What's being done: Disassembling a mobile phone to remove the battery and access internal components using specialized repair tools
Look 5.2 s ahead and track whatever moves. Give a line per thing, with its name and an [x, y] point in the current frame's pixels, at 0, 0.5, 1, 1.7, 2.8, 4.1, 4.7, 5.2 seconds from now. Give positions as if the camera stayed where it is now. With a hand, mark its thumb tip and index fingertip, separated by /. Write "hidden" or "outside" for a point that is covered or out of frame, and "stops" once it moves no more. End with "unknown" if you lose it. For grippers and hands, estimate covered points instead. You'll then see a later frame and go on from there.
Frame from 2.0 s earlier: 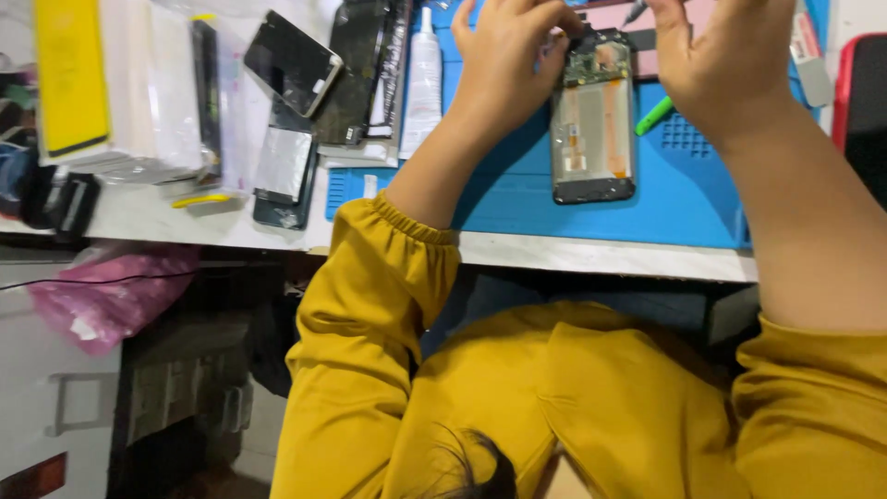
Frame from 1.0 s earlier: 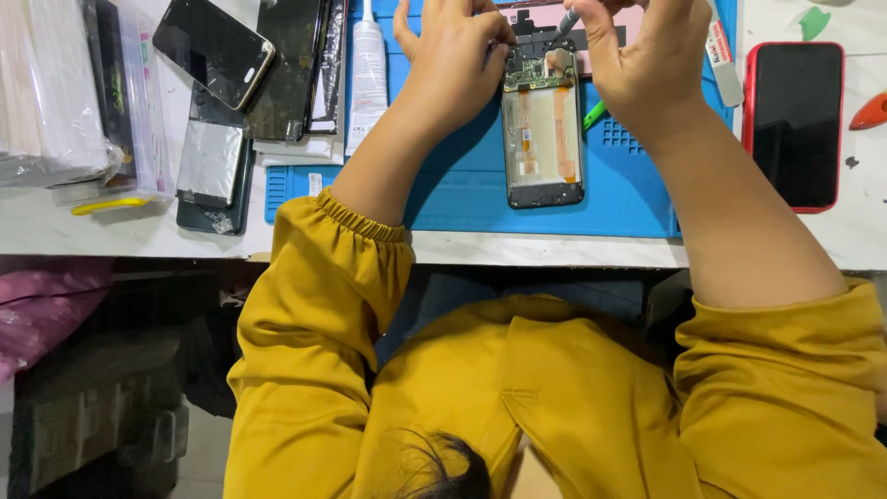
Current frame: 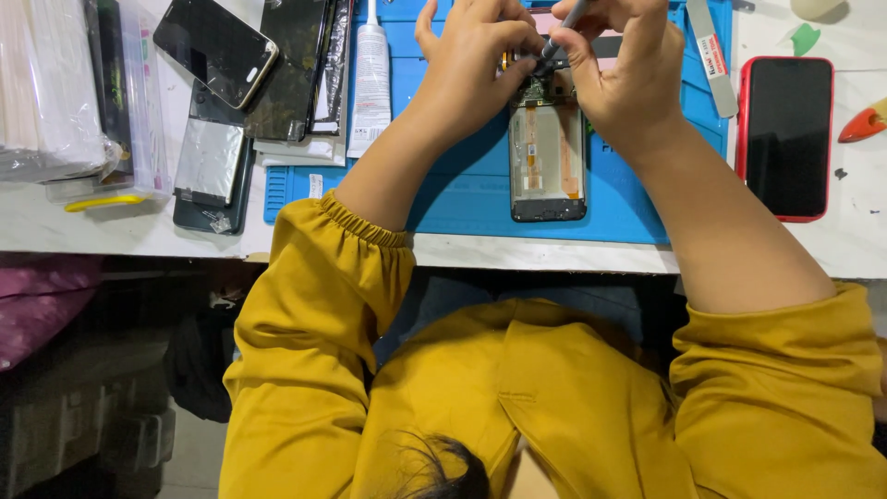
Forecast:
left hand: [527, 62]/[536, 60] [533, 65]/[540, 52] [536, 64]/[545, 49] [538, 63]/[545, 53] [541, 61]/[552, 45] [541, 63]/[541, 53] [544, 61]/[550, 37] [543, 60]/[555, 39]
right hand: [552, 27]/outside [550, 27]/outside [546, 30]/outside [544, 42]/[587, 14] [548, 38]/[573, 11] [544, 42]/[571, 16] [561, 34]/[577, 6] [558, 35]/outside

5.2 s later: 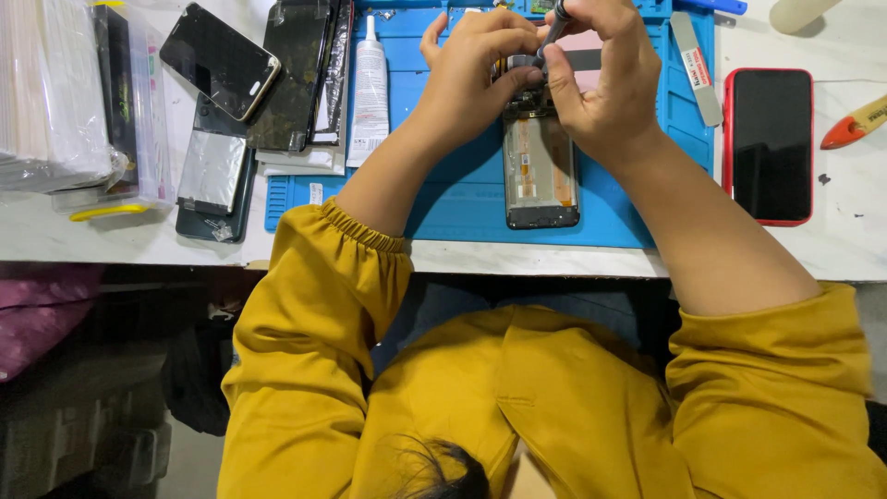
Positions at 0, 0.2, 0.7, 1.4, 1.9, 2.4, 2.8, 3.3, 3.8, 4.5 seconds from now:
grey precision screwdriver: [553, 33] [554, 31] [566, 23] [543, 41] [537, 44] [520, 53] [517, 53] [511, 59] [512, 59] [537, 44]
left hand: [535, 72]/[546, 52] [533, 75]/[535, 58] [527, 88]/[524, 75] [504, 68]/[504, 70] [498, 73]/[501, 73] [496, 74]/[499, 71] [503, 77]/[497, 73] [507, 81]/[497, 69] [491, 78]/[489, 79] [503, 91]/[498, 83]
right hand: [549, 47]/[568, 13] [538, 50]/[567, 12] [546, 38]/outside [526, 59]/[565, 13] [520, 63]/[553, 21] [513, 64]/[530, 31] [510, 66]/[526, 30] [493, 78]/[518, 36] [503, 80]/[519, 31] [531, 59]/[557, 15]

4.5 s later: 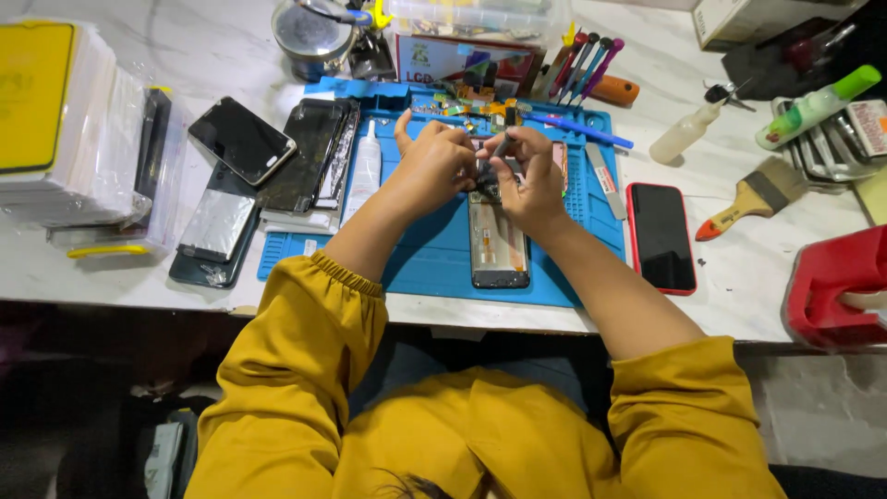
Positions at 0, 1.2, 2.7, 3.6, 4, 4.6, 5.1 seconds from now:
left hand: [470, 184]/[467, 178] [485, 186]/[477, 178] stops

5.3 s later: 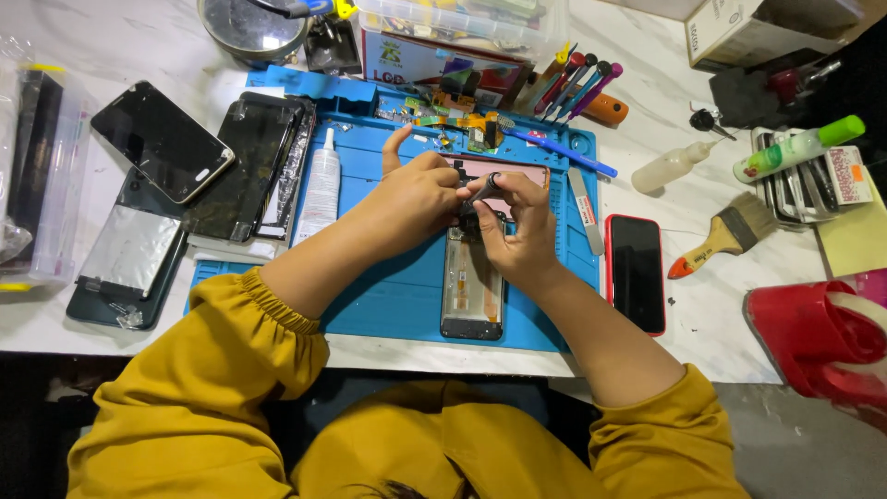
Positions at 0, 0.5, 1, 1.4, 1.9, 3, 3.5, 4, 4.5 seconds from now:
grey precision screwdriver: [482, 191] [483, 191] [487, 192] [493, 190] [501, 188] [487, 186] [487, 189] stops
right hand: [474, 204]/[496, 181] [474, 202]/[500, 177] [477, 204]/[506, 179] [480, 202]/[511, 178] [487, 196]/[521, 174] [475, 199]/[503, 174] [474, 200]/[504, 174] [474, 202]/[496, 179] [478, 203]/[497, 182]

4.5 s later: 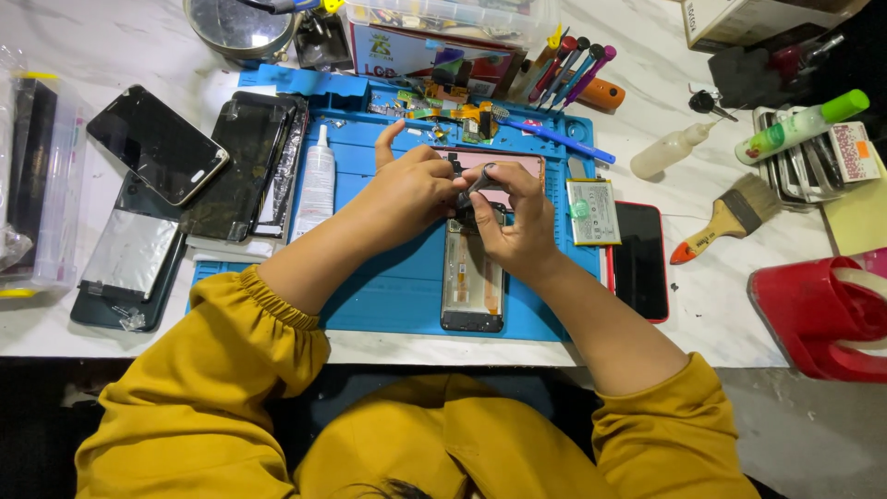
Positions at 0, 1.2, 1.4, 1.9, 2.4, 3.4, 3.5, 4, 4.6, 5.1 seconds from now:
right hand: [473, 194]/[491, 171] [473, 192]/[489, 170] [466, 195]/[491, 167] [467, 193]/[490, 167] [466, 193]/[494, 162] [477, 186]/[506, 160] [479, 185]/[506, 158] [475, 187]/[501, 158] [476, 188]/[505, 161] [479, 188]/[511, 164]

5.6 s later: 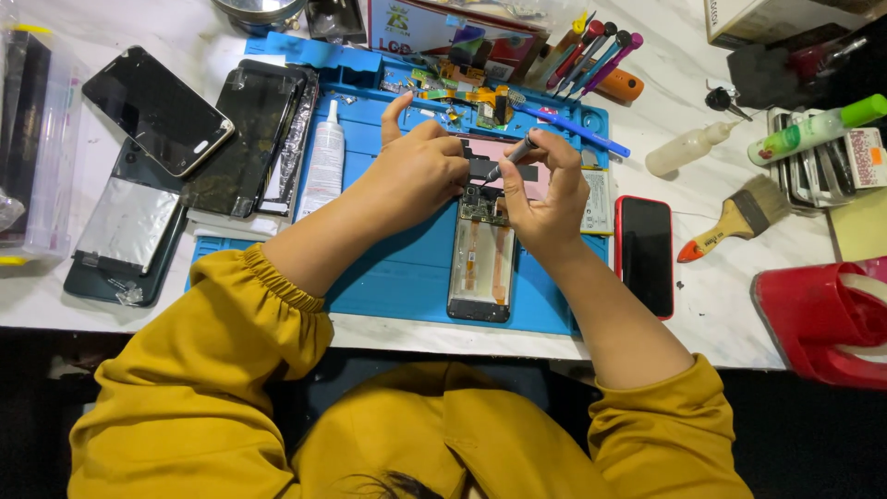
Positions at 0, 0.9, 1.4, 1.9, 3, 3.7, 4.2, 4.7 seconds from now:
grey precision screwdriver: [511, 157] [511, 156] [505, 159] [505, 160] [512, 158] [495, 168] [502, 165] [503, 165]
right hand: [504, 164]/[532, 138] [495, 167]/[525, 137] [490, 171]/[519, 142] [493, 169]/[519, 144] [491, 169]/[530, 142] [484, 175]/[509, 147] [486, 176]/[514, 152] [484, 176]/[518, 150]

